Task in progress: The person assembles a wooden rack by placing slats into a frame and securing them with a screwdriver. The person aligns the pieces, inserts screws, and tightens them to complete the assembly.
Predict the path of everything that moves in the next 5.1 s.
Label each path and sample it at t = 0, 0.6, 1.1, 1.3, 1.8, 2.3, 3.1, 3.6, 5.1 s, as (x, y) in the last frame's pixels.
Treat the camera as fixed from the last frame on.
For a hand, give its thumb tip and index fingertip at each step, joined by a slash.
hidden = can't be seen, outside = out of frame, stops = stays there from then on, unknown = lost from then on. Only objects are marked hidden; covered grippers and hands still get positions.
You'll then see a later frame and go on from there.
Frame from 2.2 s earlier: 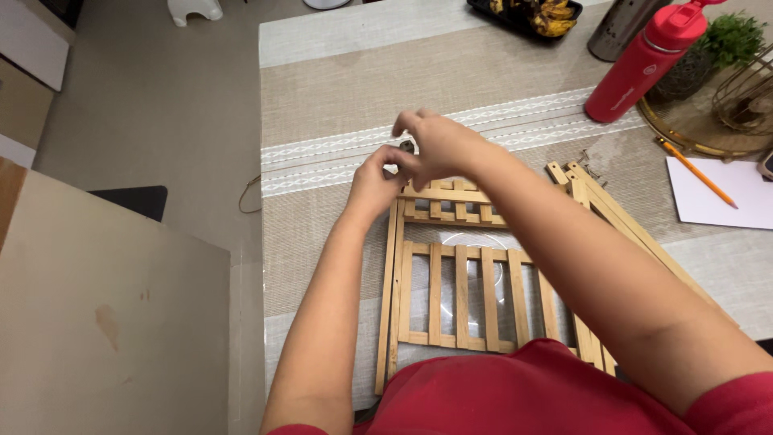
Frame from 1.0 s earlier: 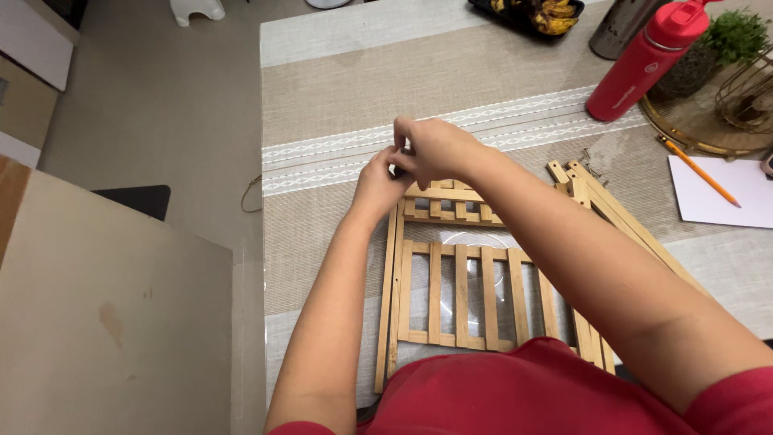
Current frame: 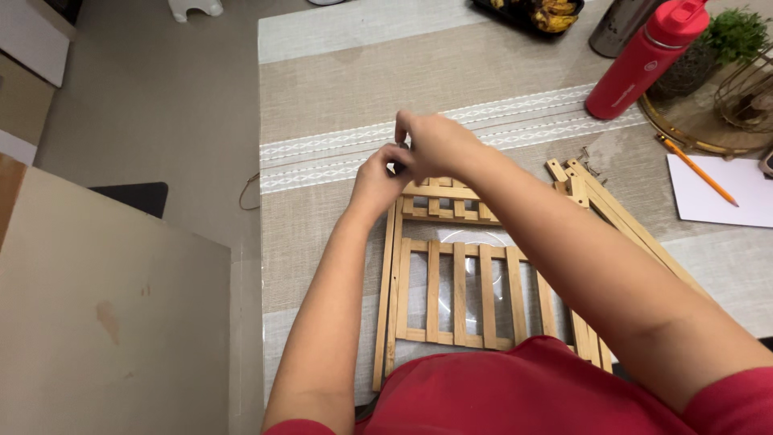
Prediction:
right hand: (403, 156)/(408, 141) (402, 163)/(402, 138) (408, 167)/(398, 152) (411, 171)/(398, 135) (405, 159)/(407, 145) (408, 173)/(398, 149) (413, 168)/(397, 162) (418, 168)/(393, 145) (410, 165)/(401, 150)

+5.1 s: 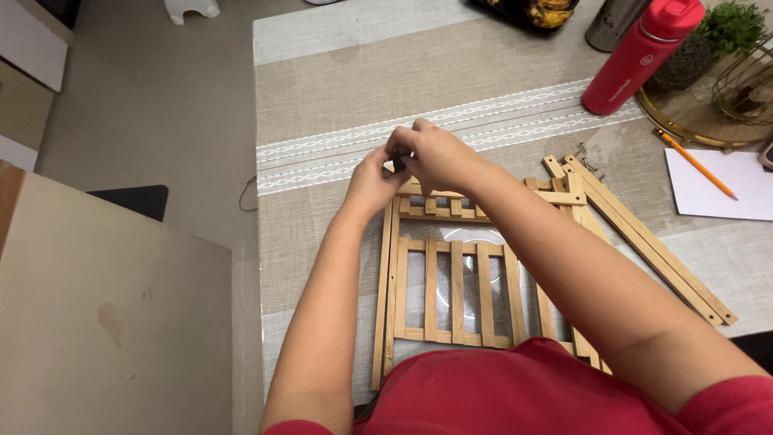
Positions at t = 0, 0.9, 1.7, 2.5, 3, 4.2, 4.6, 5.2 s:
black-handled screwdriver: (400, 158) (442, 160) (496, 213) (597, 205) (533, 184) (532, 202) stops
slatted wooden rack frame: (478, 267) (478, 267) (478, 267) (501, 258) (453, 248) (427, 243) stops
small metal screw: hidden hidden (451, 209) hidden hidden (503, 213) (592, 164) (619, 159)
left hand: (411, 174)/(402, 148) (387, 183)/(389, 170) (446, 207)/(452, 203) (459, 231)/(448, 234) (401, 232)/(397, 236) (501, 217)/(496, 191) (502, 209)/(497, 200) (425, 232)/(423, 221)
right hand: (404, 166)/(394, 152) (462, 155)/(463, 146) (541, 218)/(537, 209) (638, 224)/(625, 226) (570, 200)/(562, 202) (511, 222)/(503, 218) (587, 175)/(586, 177) (622, 161)/(624, 156)

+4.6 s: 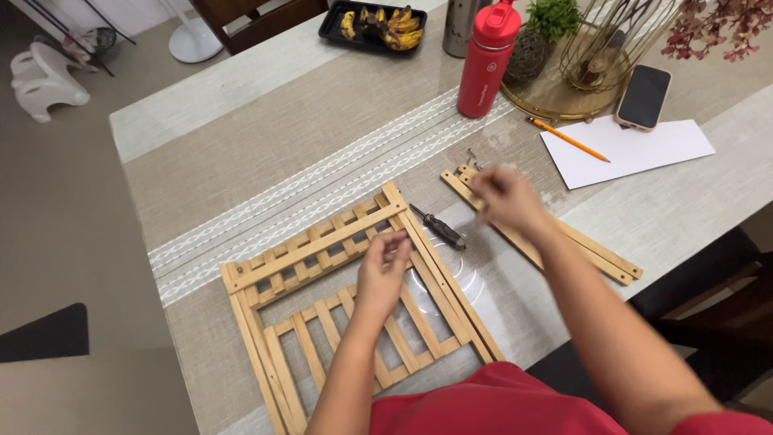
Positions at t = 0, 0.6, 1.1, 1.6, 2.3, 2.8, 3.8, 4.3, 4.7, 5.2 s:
slatted wooden rack frame: (348, 301) (348, 301) (356, 302) (353, 304) (345, 293) (347, 289) (361, 299) (363, 298) (363, 283) (365, 281)
wooden slat with end holes: (319, 245) (319, 245) (319, 245) (318, 241) (541, 216) (533, 211) (526, 246) stops
small metal screw: (477, 176) (504, 160) hidden hidden hidden hidden hidden hidden hidden hidden
left hand: (409, 246)/(404, 237) (345, 290)/(341, 278) (274, 347)/(246, 332) (288, 341)/(254, 323) (290, 355)/(247, 338) (289, 356)/(251, 339) (295, 361)/(252, 346) (289, 357)/(250, 346) (256, 348)/(258, 335) (271, 337)/(264, 329)
right hand: (476, 189)/(477, 189) (506, 161)/(507, 155) (427, 256)/(420, 240) (364, 230)/(351, 219) (587, 261)/(588, 239) (574, 259)/(574, 222) (450, 296)/(446, 273) (445, 275)/(443, 265) (452, 250)/(440, 251) (449, 238)/(437, 245)

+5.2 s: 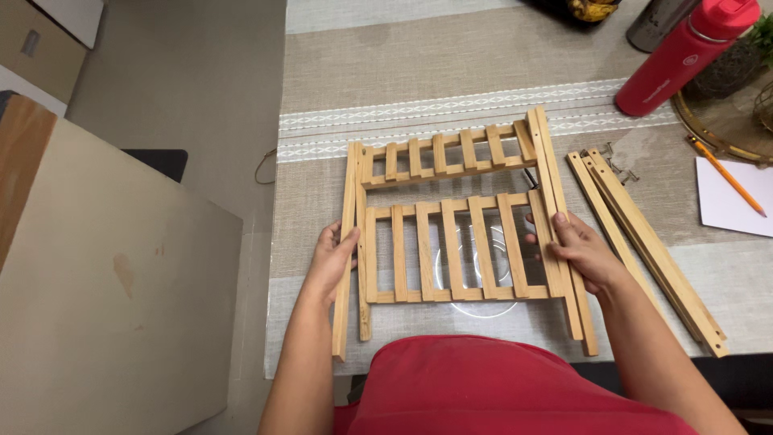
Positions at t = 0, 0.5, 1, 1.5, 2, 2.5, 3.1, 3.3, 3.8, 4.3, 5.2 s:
slatted wooden rack frame: (454, 220) (449, 214) (427, 214) (426, 213) (422, 214) (427, 218) (424, 213) (421, 216) (426, 209) (430, 217) (430, 215)
left hand: (356, 229)/(347, 222) (315, 211)/(340, 207) (293, 213)/(321, 203) (282, 202)/(310, 195) (276, 203)/(302, 193) (335, 246)/(326, 230) (390, 222)/(374, 178) (422, 221)/(408, 180) (424, 208)/(402, 166) (397, 191)/(362, 138) (339, 256)/(345, 261)
right hand: (557, 215)/(536, 219) (555, 202)/(537, 208) (513, 214)/(513, 210) (539, 188)/(536, 164) (574, 137)/(534, 156) (518, 239)/(530, 202) (521, 230)/(528, 209) (523, 231)/(528, 209) (522, 234)/(528, 212) (518, 231)/(533, 209) (521, 235)/(539, 221)

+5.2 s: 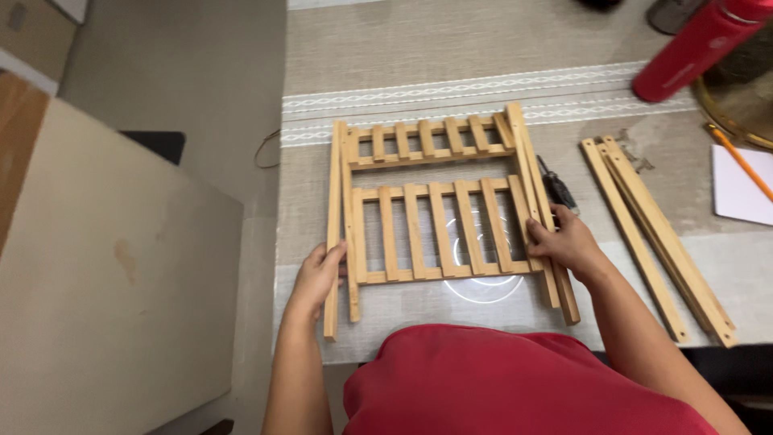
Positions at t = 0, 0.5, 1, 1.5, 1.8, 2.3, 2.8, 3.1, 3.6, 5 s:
slatted wooden rack frame: (437, 204) (436, 211) (438, 205) (450, 194) stops
wooden slat with end holes: (670, 233) (670, 233) (670, 233) (670, 233) (664, 229) (670, 230) (635, 229) (633, 233) (639, 236) (760, 144)
wooden slat with end holes: (634, 239) (634, 239) (634, 239) (634, 239) (634, 239) (635, 226) (620, 232) (621, 235) (630, 237) (754, 137)
wooden slat with end holes: (663, 243) (663, 243) (663, 243) (663, 243) (651, 229) (663, 233) (631, 231) (631, 234) (649, 235) outside
wooden slat with end holes: hidden hidden hidden hidden hidden hidden (654, 226) (654, 230) (672, 234) outside
left hand: (343, 245)/(347, 250) (337, 240)/(343, 247) (356, 245)/(335, 238) (357, 248)/(336, 240) (365, 249)/(329, 230) (364, 250)/(329, 229) (377, 231)/(347, 200) (502, 198)/(501, 165) (612, 203)/(584, 162) outside
right hand: (528, 226)/(545, 213) (529, 242)/(523, 226) (522, 224)/(527, 220) (556, 232)/(565, 205) (643, 234)/(660, 215) (608, 228)/(655, 186) (607, 234)/(635, 198) (606, 244)/(628, 194) (612, 232)/(636, 188) (651, 143)/(712, 91)

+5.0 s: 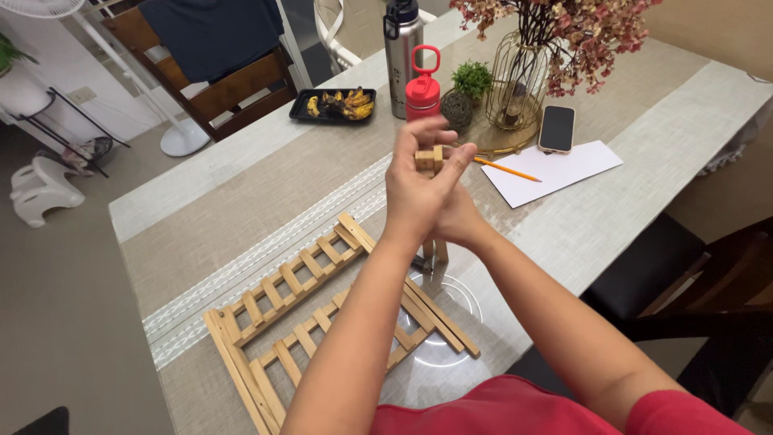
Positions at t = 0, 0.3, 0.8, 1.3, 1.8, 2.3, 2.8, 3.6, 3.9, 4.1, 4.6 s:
wooden slat with end holes: (437, 199) (444, 193) (438, 190) (451, 197) (418, 233) (455, 270) (456, 263) (362, 376) (354, 353) (348, 341) (346, 346)
wooden slat with end holes: (426, 202) (434, 196) (429, 189) (440, 181) (415, 243) (444, 273) (443, 265) (457, 266) stops
wooden slat with end holes: (440, 203) (447, 195) (443, 173) (461, 157) (504, 200) (495, 213) (487, 225) stops
wooden slat with end holes: (443, 199) (452, 192) (444, 168) (469, 149) (525, 199) (502, 209) (483, 218) stops
left hand: (471, 151)/(444, 125) (479, 143)/(455, 146) (461, 173)/(431, 159) (476, 181)/(441, 167) (388, 173)/(380, 184) (408, 219)/(388, 218) (412, 221)/(399, 213) outside outside outside/(258, 434) outside/(264, 419)
right hand: (402, 219)/(411, 173) (410, 204)/(417, 179) (466, 199)/(449, 144) (463, 154)/(461, 133) (470, 128)/(464, 107) (463, 187)/(467, 174) (451, 248)/(443, 238) (383, 372)/(359, 363) (372, 350)/(356, 344) (365, 341)/(349, 334) (359, 348)/(350, 335)

